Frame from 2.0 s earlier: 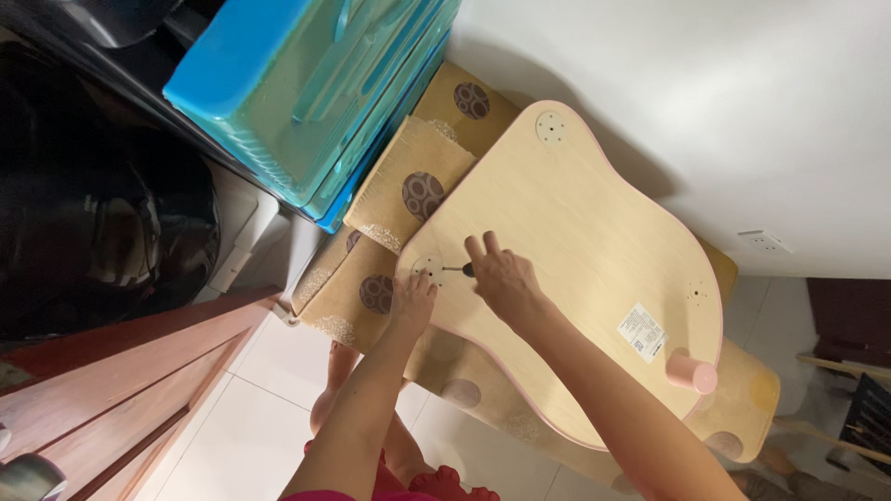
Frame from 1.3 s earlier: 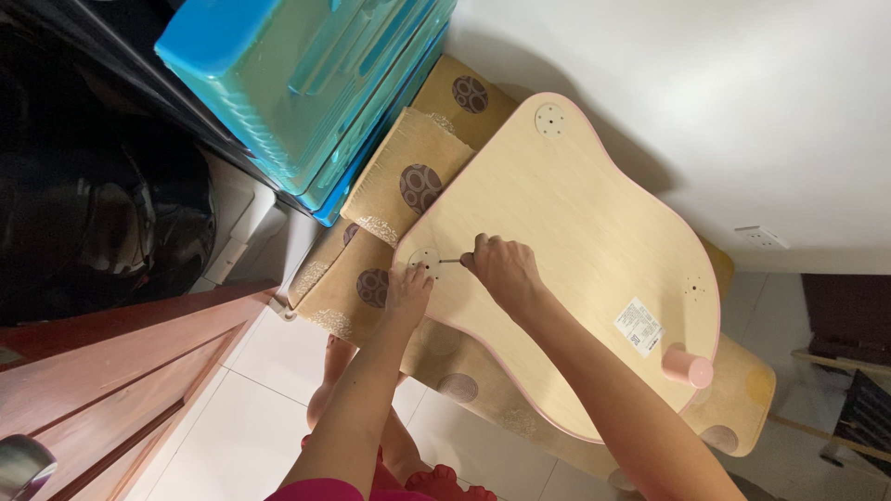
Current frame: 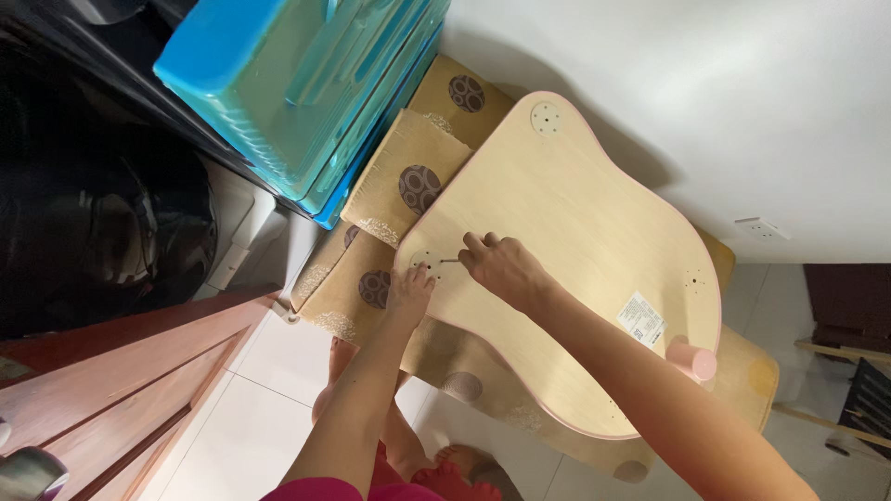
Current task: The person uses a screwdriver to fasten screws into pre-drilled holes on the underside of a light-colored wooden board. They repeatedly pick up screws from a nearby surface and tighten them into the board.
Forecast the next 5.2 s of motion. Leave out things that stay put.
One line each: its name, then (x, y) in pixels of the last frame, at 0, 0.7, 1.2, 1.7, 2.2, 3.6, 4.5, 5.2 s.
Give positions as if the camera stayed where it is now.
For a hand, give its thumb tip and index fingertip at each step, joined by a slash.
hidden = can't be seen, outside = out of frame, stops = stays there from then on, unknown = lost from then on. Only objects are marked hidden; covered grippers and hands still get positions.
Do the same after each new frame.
right hand: (489, 270)/(476, 253) (473, 261)/(491, 257) (474, 260)/(492, 249) (489, 264)/(492, 250) (477, 265)/(477, 246) (476, 273)/(464, 246) (467, 268)/(459, 249) (466, 266)/(479, 255)

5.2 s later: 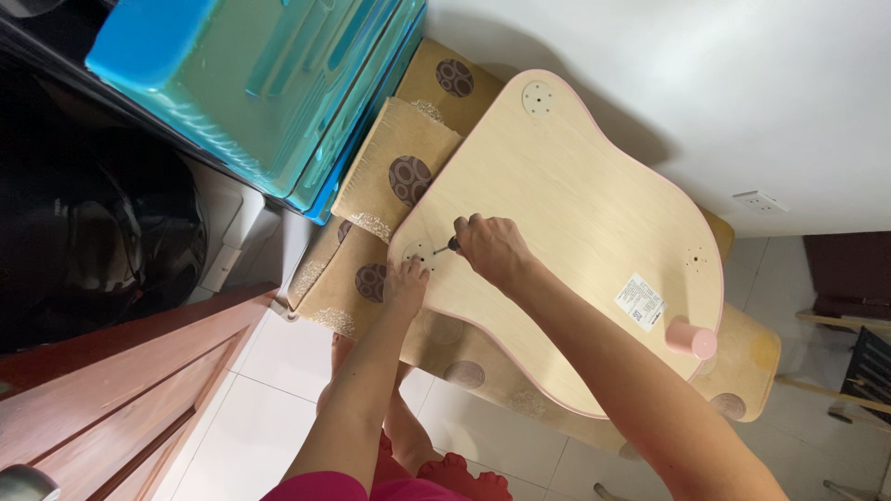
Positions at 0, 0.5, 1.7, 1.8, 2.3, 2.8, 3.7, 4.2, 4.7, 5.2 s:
black and yellow screwdriver: (452, 244) (460, 243) (424, 260) (438, 263) (595, 335) (655, 351) (566, 329) (480, 310) (472, 272) (466, 241)
small metal screw: hidden hidden hidden hidden hidden hidden (538, 141) (439, 245) (428, 242) (427, 242)
left hand: (418, 286)/(424, 268) (436, 268)/(440, 237) outside outside unknown
right hand: (459, 248)/(472, 237) (463, 247)/(475, 239) (443, 381)/(423, 276) (464, 378)/(444, 278) (604, 422)/(594, 340) (654, 427)/(642, 359) (563, 378)/(567, 340) (483, 347)/(491, 317) (484, 299)/(485, 271) (480, 258)/(478, 245)

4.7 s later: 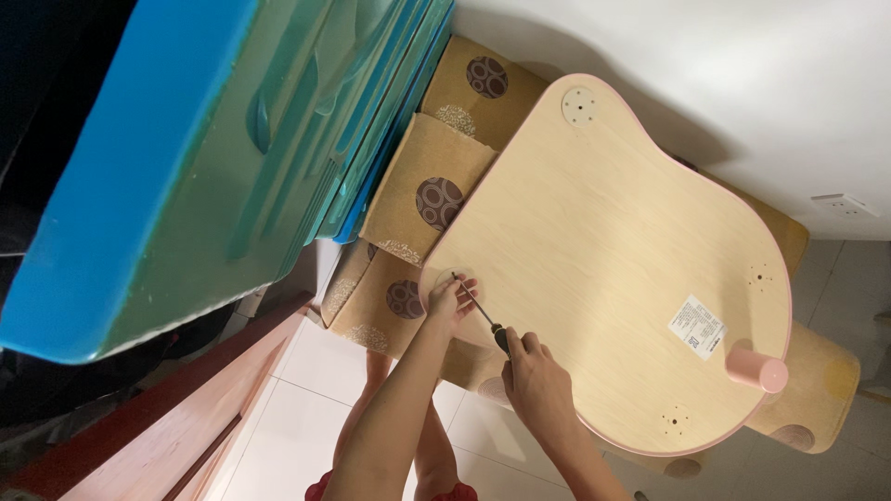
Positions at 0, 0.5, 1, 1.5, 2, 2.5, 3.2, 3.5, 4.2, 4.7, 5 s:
black and yellow screwdriver: (497, 330) (489, 299) (477, 282) hidden hidden hidden (462, 280) (463, 282) (466, 287) (468, 290) (470, 283)
left hand: (456, 282)/(465, 277) (455, 277)/(462, 275) (447, 304)/(452, 284) (444, 316)/(455, 284) (442, 313)/(453, 286) (440, 313)/(453, 286) (441, 312)/(452, 285) (441, 313)/(452, 287) (458, 302)/(452, 273) (481, 283)/(475, 271) (482, 286)/(477, 270)
right hand: (510, 363)/(511, 330) (505, 320)/(503, 304) (494, 290)/(488, 262) (487, 281)/(481, 264) (478, 277)/(478, 264) (484, 274)/(460, 242) (465, 281)/(482, 258) (494, 289)/(477, 271) (465, 279)/(493, 286) (486, 282)/(484, 263) (482, 277)/(481, 263)

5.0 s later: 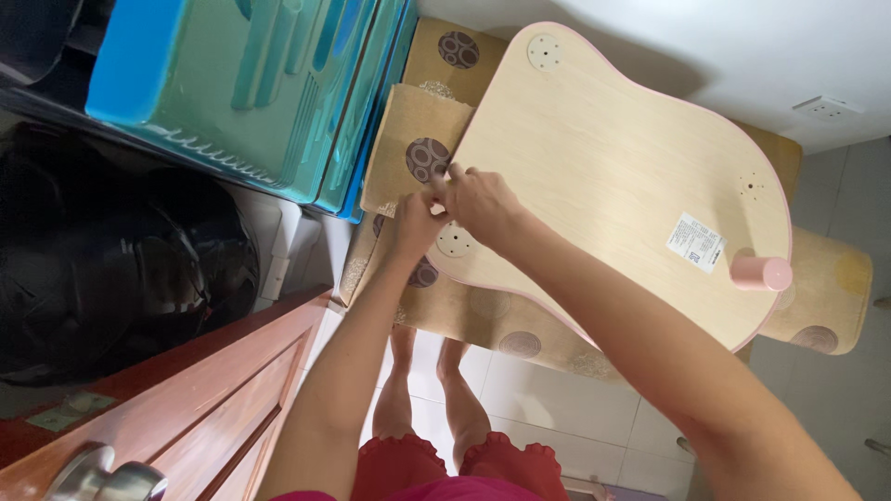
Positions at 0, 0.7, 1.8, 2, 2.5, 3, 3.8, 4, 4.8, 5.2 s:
left hand: (460, 214)/(453, 200) (467, 215)/(459, 204) (461, 218)/(459, 202) (469, 224)/(459, 206) (466, 224)/(460, 210) (464, 216)/(463, 201) (466, 220)/(457, 203) (463, 224)/(454, 215) stops
right hand: (457, 203)/(454, 190) (465, 211)/(462, 194) (466, 209)/(463, 187) (452, 207)/(478, 201) (472, 219)/(463, 202) (468, 216)/(470, 190) (451, 216)/(476, 204) (445, 207)/(481, 221) (446, 221)/(475, 211) (448, 214)/(483, 230)

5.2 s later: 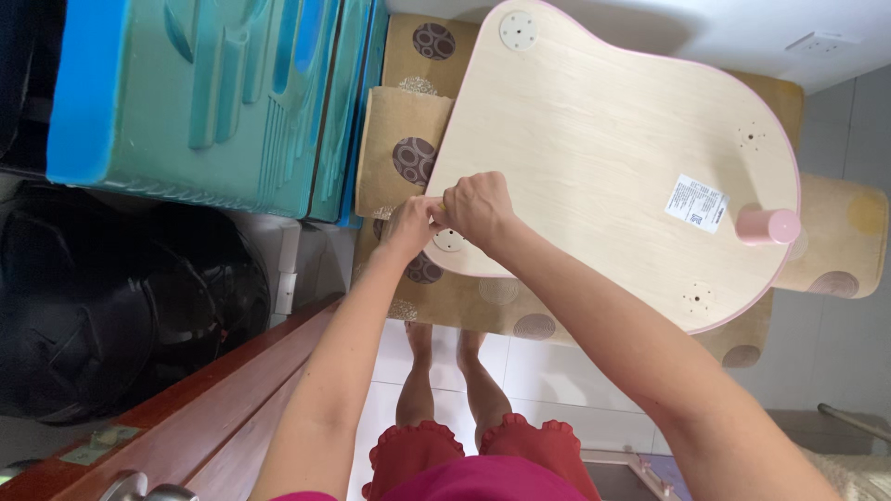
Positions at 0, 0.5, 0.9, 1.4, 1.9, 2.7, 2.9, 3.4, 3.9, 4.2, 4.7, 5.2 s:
black and yellow screwdriver: hidden (433, 216) (434, 212) (458, 220) (476, 144) (310, 263) (350, 245) (357, 230) (354, 243) (472, 243) (561, 279) (577, 278)
left hand: (447, 222)/(443, 211) (441, 222)/(432, 209) (438, 229)/(434, 213) (462, 233)/(449, 190) (223, 94)/(196, 53) outside outside outside outside outside unknown
right hand: (433, 208)/(470, 220) (449, 212)/(446, 197) (450, 217)/(451, 204) (459, 223)/(470, 217) (533, 210)/(504, 206) (408, 368)/(358, 299) (429, 344)/(382, 280) (436, 334)/(390, 274) (437, 347)/(393, 286) (513, 364)/(478, 281) (594, 393)/(558, 313) (612, 392)/(569, 311)

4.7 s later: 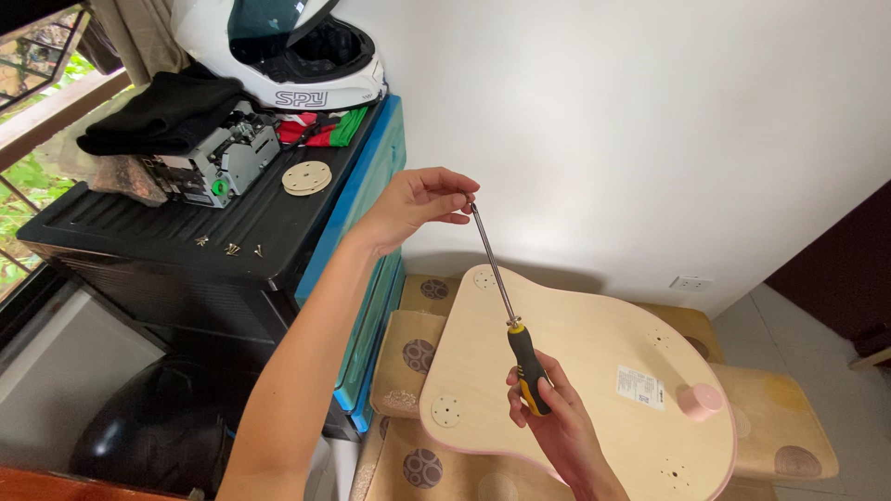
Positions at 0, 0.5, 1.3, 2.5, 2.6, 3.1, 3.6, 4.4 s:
black and yellow screwdriver: (515, 327) (522, 326) (510, 342) (493, 388) (492, 386) (475, 370) (460, 368) (445, 366)
small metal screw: (472, 202) (479, 203) (465, 231) (463, 396) (464, 396) (466, 394) (447, 376) hidden
left hand: (465, 200)/(476, 189) (476, 204)/(490, 185) (461, 233)/(470, 213) (471, 402)/(458, 404) (472, 402)/(458, 404) (472, 402)/(459, 404) (464, 398)/(449, 387) (454, 373)/(455, 371)
right hand: (542, 377)/(522, 351) (550, 376)/(528, 351) (543, 379)/(512, 369) (516, 403)/(512, 387) (511, 399)/(508, 384) (493, 376)/(492, 368) (465, 367)/(468, 356) (446, 366)/(451, 358)

